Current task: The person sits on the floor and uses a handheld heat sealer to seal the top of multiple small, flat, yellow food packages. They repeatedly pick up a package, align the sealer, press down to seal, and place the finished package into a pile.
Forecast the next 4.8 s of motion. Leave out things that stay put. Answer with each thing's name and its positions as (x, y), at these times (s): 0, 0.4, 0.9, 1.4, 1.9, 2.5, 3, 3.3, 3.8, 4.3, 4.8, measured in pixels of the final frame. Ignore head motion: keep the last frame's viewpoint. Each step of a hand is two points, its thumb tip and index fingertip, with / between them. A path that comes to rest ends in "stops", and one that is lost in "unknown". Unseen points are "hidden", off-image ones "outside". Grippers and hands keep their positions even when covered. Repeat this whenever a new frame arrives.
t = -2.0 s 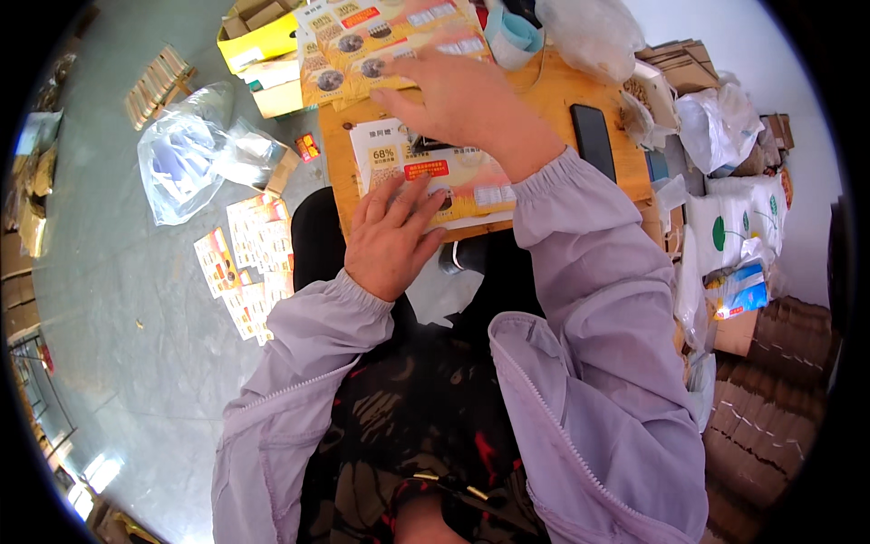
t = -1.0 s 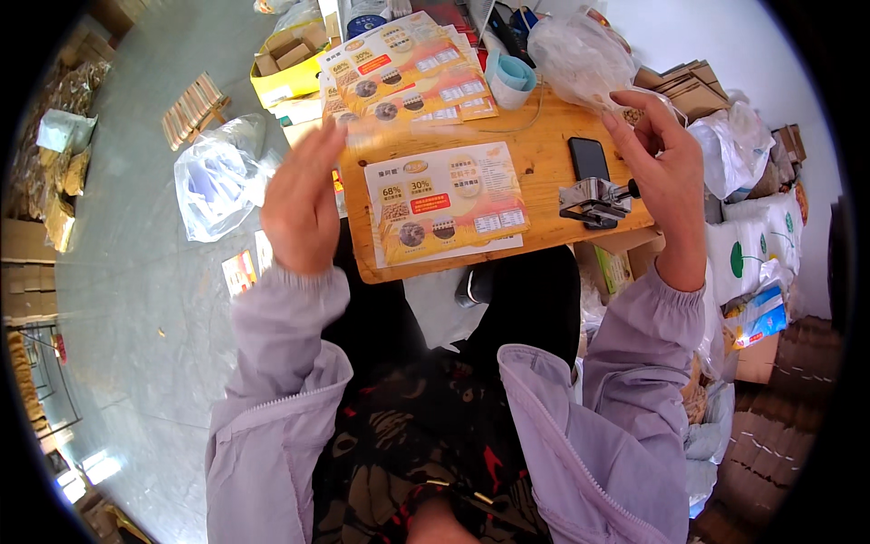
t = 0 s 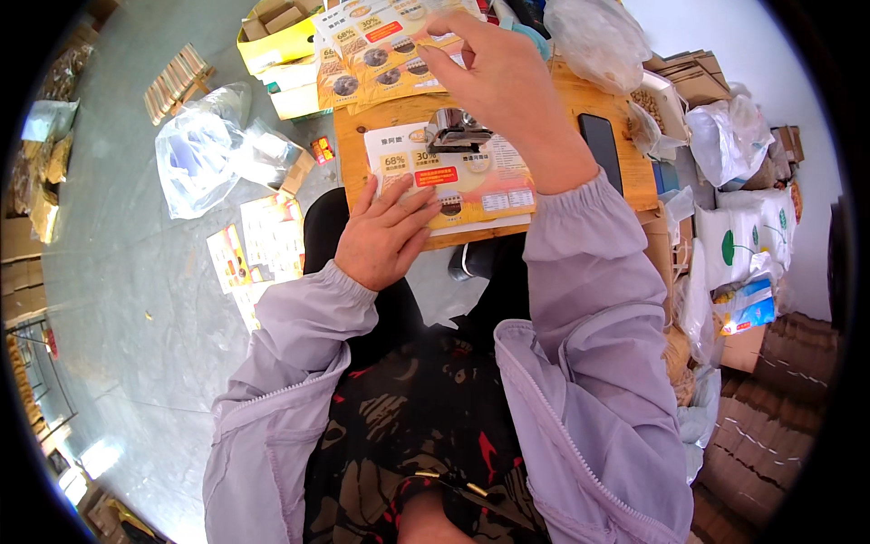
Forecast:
metal hand stamp with black knob: (458, 132) (450, 125) (451, 126) (448, 134) (520, 100) (581, 163) (621, 179) (603, 182) (514, 142) (481, 131) (464, 127)
yellow printed package sheet: (453, 174) (453, 174) (453, 174) (453, 174) (453, 174) (454, 203) (440, 22) (414, 24) (403, 37) stops
left hand: (420, 232)/(436, 206) (421, 234)/(437, 207) (419, 234)/(437, 206) (420, 237)/(436, 209) (419, 239)/(436, 209) (399, 263)/(424, 245) (326, 68)/(350, 38) (371, 81)/(395, 59) (431, 247)/(449, 215) stops
right hand: (428, 52)/(440, 33) (410, 53)/(425, 36) (401, 69)/(413, 46) (393, 96)/(388, 56) (475, 12)/outside (582, 86)/(588, 35) (636, 105)/(649, 60) (605, 106)/(615, 57) (506, 69)/(515, 27) (467, 59)/(475, 20) (434, 61)/(439, 20)

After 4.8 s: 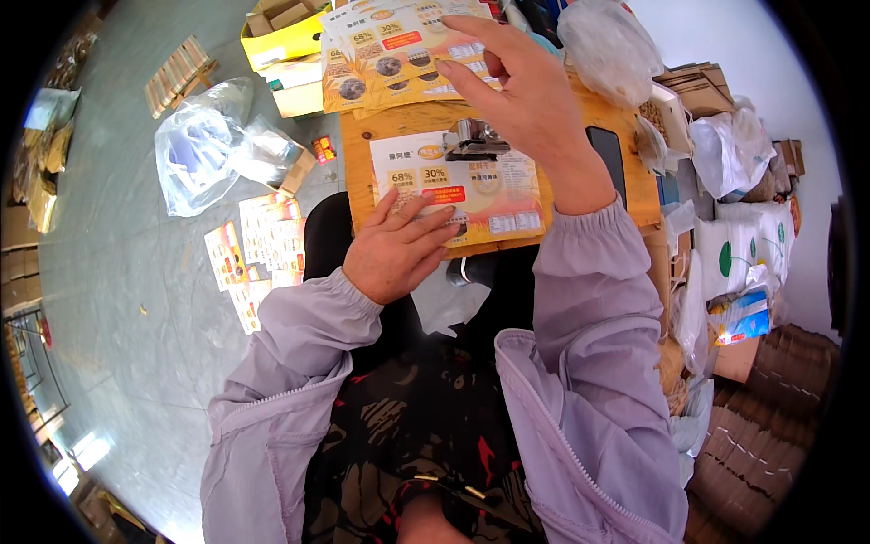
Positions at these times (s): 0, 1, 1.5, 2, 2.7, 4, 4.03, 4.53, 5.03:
metal hand stamp with black knob: (476, 140) (465, 141) (446, 152) (498, 127) (596, 164) (589, 172) (585, 169) (474, 151) (448, 155)
yellow printed package sheet: (458, 190) (458, 190) (458, 190) (458, 190) (461, 199) (418, 43) stops
yellow printed package sheet: hidden hidden hidden hidden (469, 204) (469, 204) (469, 204) (459, 190) (456, 192)
left hand: (437, 253)/(453, 228) (433, 252)/(453, 227) (434, 255)/(454, 229) (434, 249)/(452, 224) (415, 246)/(423, 232) (429, 126)/(445, 103) (439, 168)/(456, 143) (459, 258)/(476, 220) (458, 260)/(475, 220)
right hand: (449, 70)/(455, 27) (419, 76)/(434, 56) (434, 100)/(437, 101) (482, 41)/(481, 23) (634, 94)/(635, 70) (620, 97)/(620, 73) (616, 95)/(616, 70) (473, 69)/(469, 51) (433, 89)/(426, 74)

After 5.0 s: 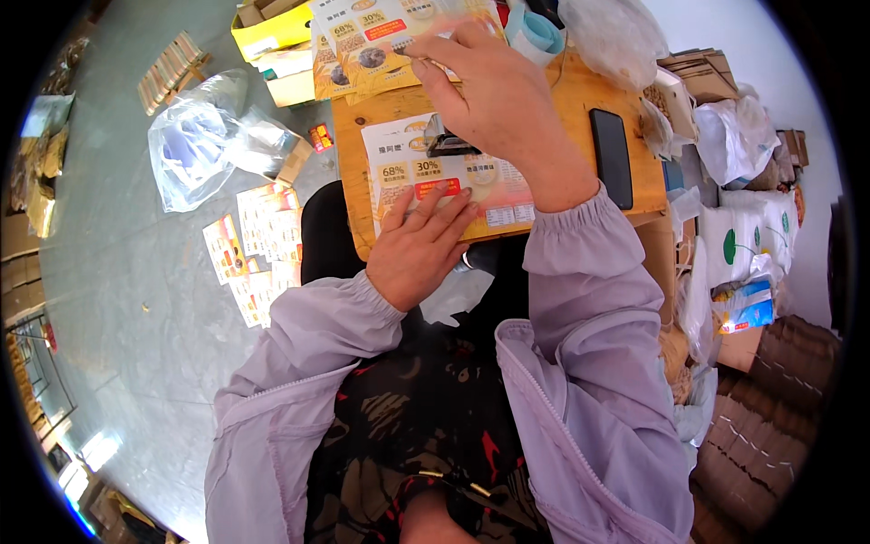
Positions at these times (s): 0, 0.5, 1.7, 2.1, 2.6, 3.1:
metal hand stamp with black knob: (447, 137) (467, 130) (577, 135) (510, 136) (602, 170) (582, 191)
yellow printed package sheet: (453, 177) (453, 177) (487, 179) (484, 182) (491, 182) (487, 197)
left hand: (460, 247)/(477, 206) (460, 243)/(478, 204) (476, 233)/(500, 204) (475, 236)/(503, 207) (476, 236)/(500, 207) (477, 252)/(497, 221)
right hand: (430, 69)/(422, 53) (447, 40)/(447, 35) (605, 46)/(607, 36) (516, 48)/(515, 34) (646, 105)/(650, 93) (631, 122)/(633, 110)

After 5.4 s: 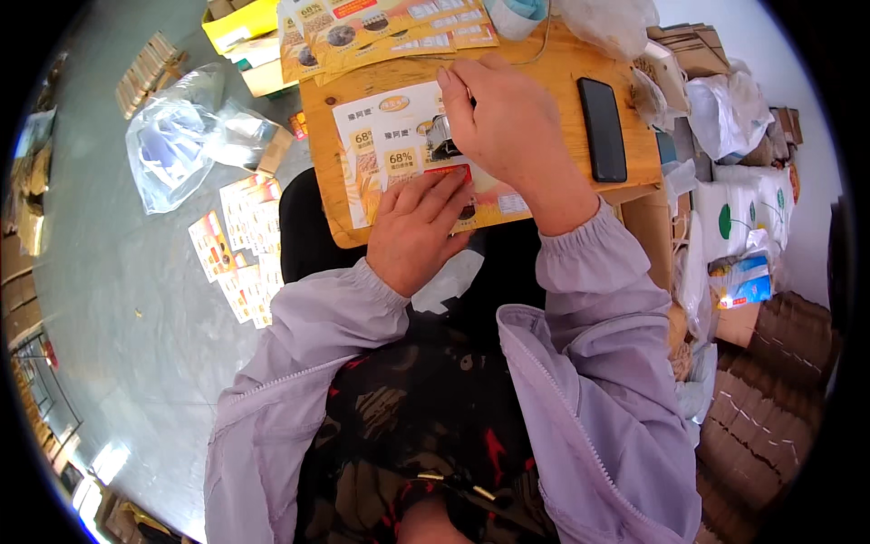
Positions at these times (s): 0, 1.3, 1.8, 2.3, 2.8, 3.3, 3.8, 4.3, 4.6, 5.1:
metal hand stamp with black knob: (444, 137) (657, 166) (635, 189) (628, 190) (617, 187) (615, 182) (565, 107) (542, 116) stops
yellow printed package sheet: (449, 174) (468, 169) (386, 29) (409, 90) (398, 85) (417, 134) (388, 156) (407, 166) (446, 172) (563, 214)
left hand: (461, 235)/(468, 187) (431, 212)/(467, 175) (344, 124)/(395, 81) (374, 169)/(412, 141) (363, 163)/(400, 128) (379, 193)/(415, 165) (344, 219)/(373, 193) (376, 219)/(401, 203) (410, 227)/(434, 214) (482, 269)/(470, 168)
right hand: (450, 78)/(457, 80) (721, 165)/(724, 140) (688, 180)/(692, 156) (681, 179)/(687, 153) (670, 173)/(674, 150) (666, 170)/(671, 148) (592, 131)/(597, 114) (556, 157)/(569, 128) (583, 176)/(588, 147) (624, 241)/(612, 214)

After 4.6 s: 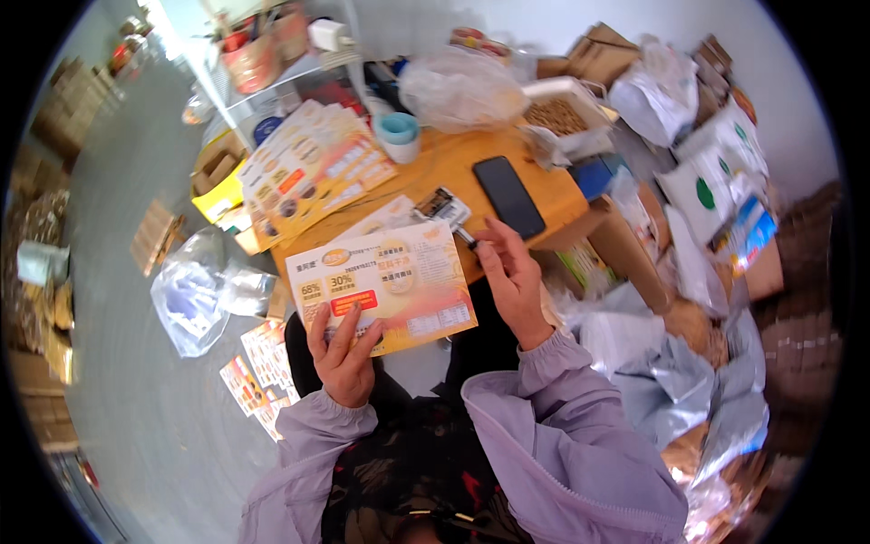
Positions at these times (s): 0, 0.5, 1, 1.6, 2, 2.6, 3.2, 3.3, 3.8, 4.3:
yellow printed package sheet: (381, 290) (475, 287) (456, 286) (510, 296) (523, 294) (490, 265) (434, 186) (448, 182) (450, 166) (447, 170)
left hand: (369, 336)/(378, 323) (416, 350)/(388, 282) (415, 323)/(413, 302) (484, 317)/(485, 306) (505, 308)/(503, 300) (454, 306)/(454, 284) (411, 214)/(406, 200) (424, 202)/(420, 190) (427, 175)/(424, 169) (423, 177)/(422, 168)
right hand: (485, 250)/(485, 224) (548, 283)/(532, 266) (560, 270)/(550, 260) (590, 291)/(595, 286) (595, 289)/(593, 290) (609, 242)/(617, 230) (486, 80)/(483, 70) (486, 93)/(478, 82) (454, 134)/(446, 135) (452, 151)/(442, 153)

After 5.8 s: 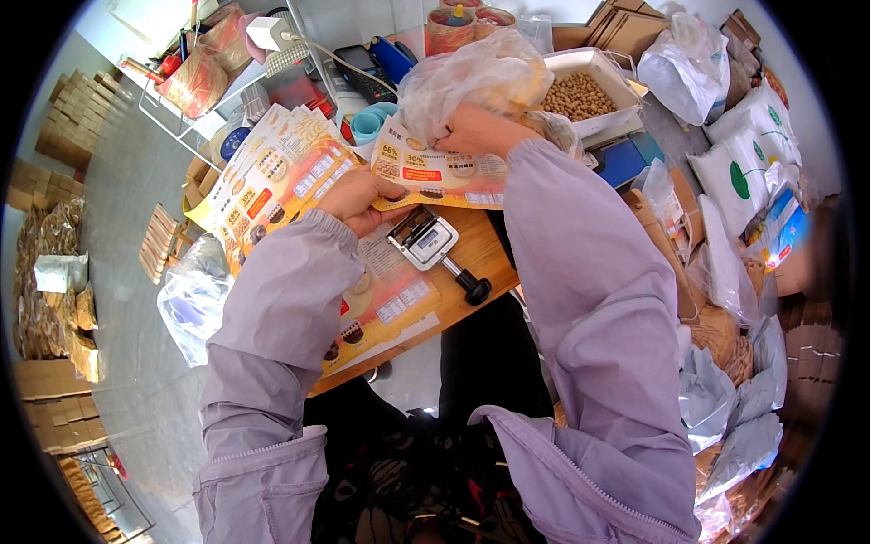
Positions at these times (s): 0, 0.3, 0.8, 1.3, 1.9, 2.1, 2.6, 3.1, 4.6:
metal hand stamp with black knob: (432, 246) (432, 246) (432, 246) (432, 246) (432, 246) hidden hidden hidden (456, 227)
yellow printed package sheet: (438, 171) (439, 172) (431, 173) (441, 169) (409, 215) (392, 264) (372, 328) (355, 332) (258, 198)
left hand: (404, 186)/(403, 165) (404, 186)/(403, 164) (403, 185)/(403, 167) (405, 184)/(405, 165) (351, 257)/(354, 218) (339, 309)/(338, 265) (276, 334)/(315, 306) (277, 339)/(307, 313) (375, 356)/(373, 323)
right hand: (437, 147)/(432, 132) (434, 147)/(424, 128) (424, 148)/(418, 133) (445, 139)/(439, 125) (527, 98)/(521, 92) (537, 198)/(494, 200) (499, 281)/(472, 280) (476, 286)/(449, 283) (495, 276)/(497, 240)

